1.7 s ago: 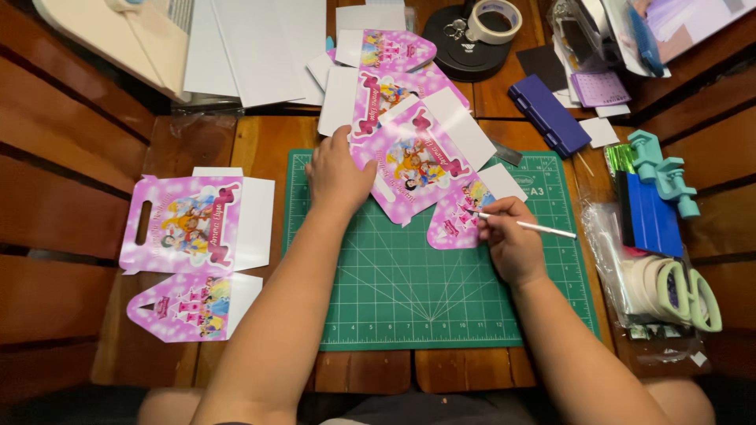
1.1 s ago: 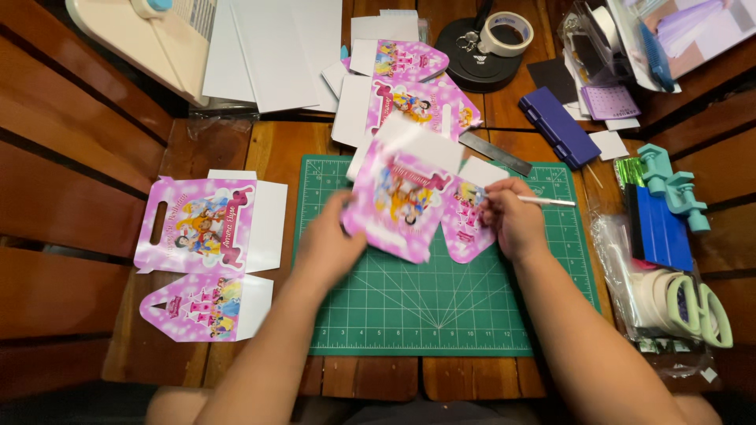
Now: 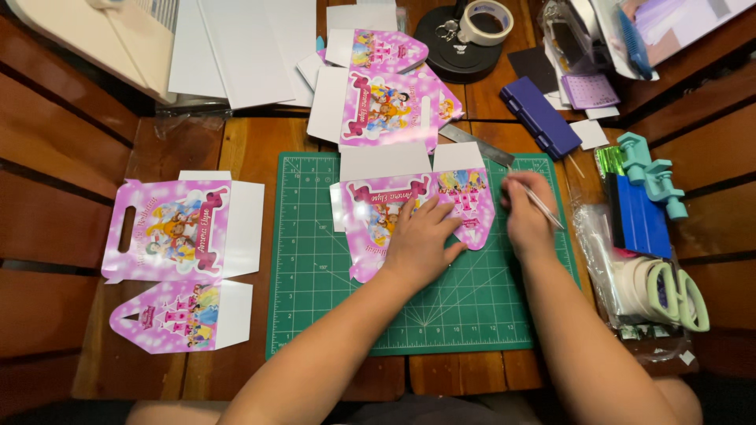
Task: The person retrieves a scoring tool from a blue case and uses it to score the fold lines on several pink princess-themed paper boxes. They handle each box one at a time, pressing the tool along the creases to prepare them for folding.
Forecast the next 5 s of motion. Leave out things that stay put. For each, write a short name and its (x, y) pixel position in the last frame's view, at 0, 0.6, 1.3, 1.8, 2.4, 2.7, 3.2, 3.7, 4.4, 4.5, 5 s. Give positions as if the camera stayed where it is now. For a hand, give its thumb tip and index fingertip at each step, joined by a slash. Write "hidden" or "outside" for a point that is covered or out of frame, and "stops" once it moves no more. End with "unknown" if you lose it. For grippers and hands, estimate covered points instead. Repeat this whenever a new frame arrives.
pink princess paper box template: (402, 203) (393, 198) (379, 191) stops
silver pen-style craft knife: (537, 202) (514, 153) (508, 232) (496, 235) (492, 235) (492, 236) (490, 237) (489, 241) (491, 245) stops
left hand: (465, 248)/(459, 223) (439, 254)/(442, 226) (434, 238)/(444, 221) stops
right hand: (511, 184)/(510, 176) (472, 153)/(487, 134) (469, 220)/(466, 209) (462, 222)/(462, 214) (459, 223)/(461, 217) (459, 222)/(460, 217) (460, 223)/(460, 219) (462, 225)/(459, 222) (465, 228)/(461, 226) stops

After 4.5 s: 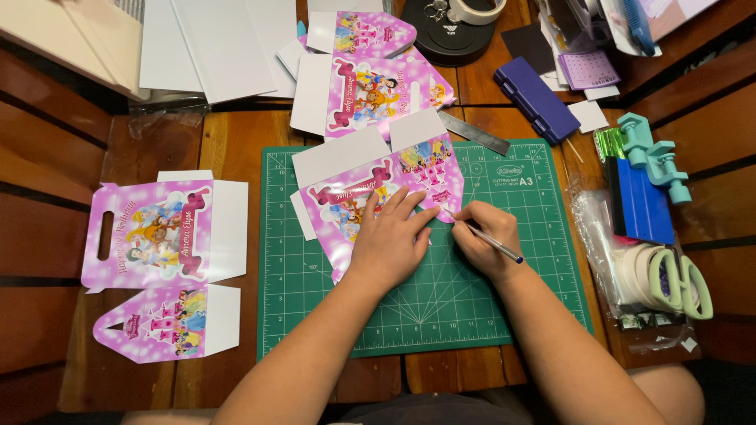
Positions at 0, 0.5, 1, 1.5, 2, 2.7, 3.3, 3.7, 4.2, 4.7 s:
silver pen-style craft knife: (487, 238) (490, 242) (493, 243) (493, 243) (494, 187) (483, 219) (485, 213) (502, 216) (506, 215) (499, 219)
left hand: (427, 232)/(436, 213) (427, 232)/(436, 213) (426, 232)/(437, 213) (427, 232)/(436, 212) (425, 233)/(428, 198) (424, 233)/(422, 188) (423, 234)/(422, 190) (423, 234)/(423, 191) (422, 235)/(423, 193) (428, 235)/(438, 203)
right hand: (459, 222)/(456, 219) (464, 223)/(459, 222) (467, 225)/(461, 224) (467, 226)/(461, 224) (472, 164)/(476, 159) (450, 209)/(471, 192) (456, 204)/(472, 185) (448, 202)/(472, 188) (454, 195)/(473, 193) (455, 201)/(474, 196)

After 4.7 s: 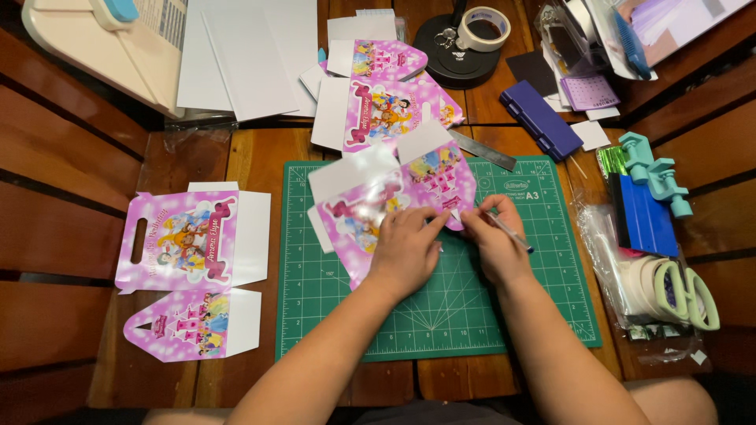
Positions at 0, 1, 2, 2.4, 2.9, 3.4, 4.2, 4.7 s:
pink princess paper box template: (386, 202) (381, 206) (395, 209) (390, 227) stops
silver pen-style craft knife: (507, 230) (494, 244) (500, 227) (512, 214) (525, 213) (507, 220) stops
left hand: (439, 244)/(448, 214) (452, 217)/(449, 212) (446, 237)/(450, 221) (454, 241)/(457, 214) stops
right hand: (465, 213)/(482, 208) (464, 216)/(476, 218) (471, 207)/(482, 203) (489, 187)/(493, 188) (487, 205)/(480, 190) (474, 212)/(472, 204) stops

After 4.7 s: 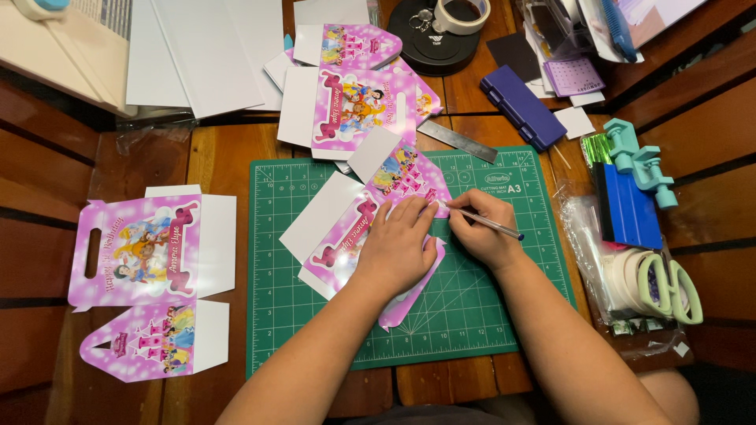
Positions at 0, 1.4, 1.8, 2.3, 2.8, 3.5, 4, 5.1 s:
silver pen-style craft knife: (483, 221) (483, 225) (488, 228) (494, 228) (495, 228) (500, 222) stops

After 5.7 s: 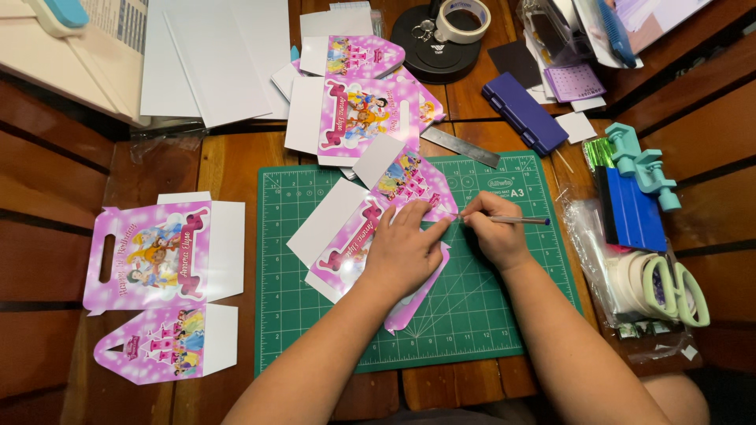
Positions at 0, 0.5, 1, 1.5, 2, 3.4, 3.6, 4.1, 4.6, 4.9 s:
pink princess paper box template: (371, 230) (371, 230) (372, 231) (372, 232) (371, 231) (379, 236) (395, 255) (373, 216) (374, 225) (370, 224)
silver pen-style craft knife: (506, 220) (503, 221) (505, 219) (491, 225) (483, 237) (522, 212) (523, 213) (534, 213) (550, 216) (556, 207)
left hand: (436, 245)/(447, 221) (436, 245)/(447, 221) (435, 245)/(447, 220) (433, 243)/(440, 218) (432, 243)/(435, 205) (372, 214)/(334, 173) (368, 231)/(345, 196) (323, 226)/(312, 226) (392, 237)/(383, 219) (430, 240)/(409, 201)
right hand: (466, 216)/(461, 213) (464, 216)/(459, 213) (466, 213)/(461, 209) (453, 212)/(453, 199) (451, 209)/(449, 210) (514, 192)/(506, 188) (514, 192)/(507, 187) (517, 189)/(513, 185) (532, 177)/(517, 174) (535, 181)/(529, 168)

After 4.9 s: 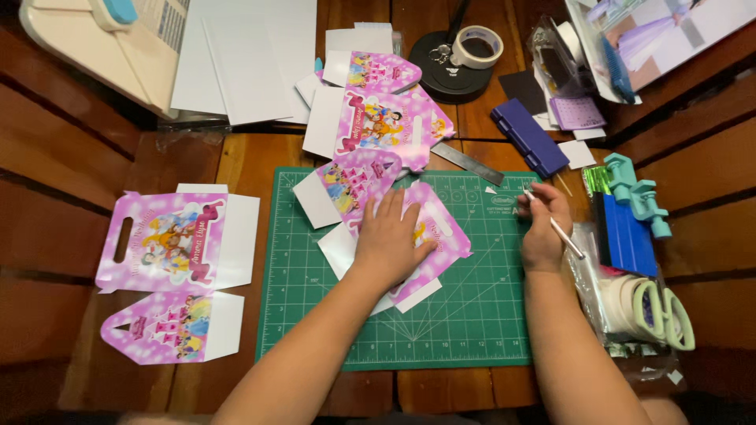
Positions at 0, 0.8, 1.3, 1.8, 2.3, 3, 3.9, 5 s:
silver pen-style craft knife: (555, 226) (532, 224) (471, 234) (468, 241) (467, 242) (466, 242) (465, 245) (470, 249)
right hand: (537, 199)/(531, 187) (497, 211)/(498, 202) (440, 225)/(441, 218) (441, 226)/(439, 221) (440, 228)/(439, 222) (441, 228)/(439, 223) (443, 230)/(437, 226) (443, 233)/(440, 230)

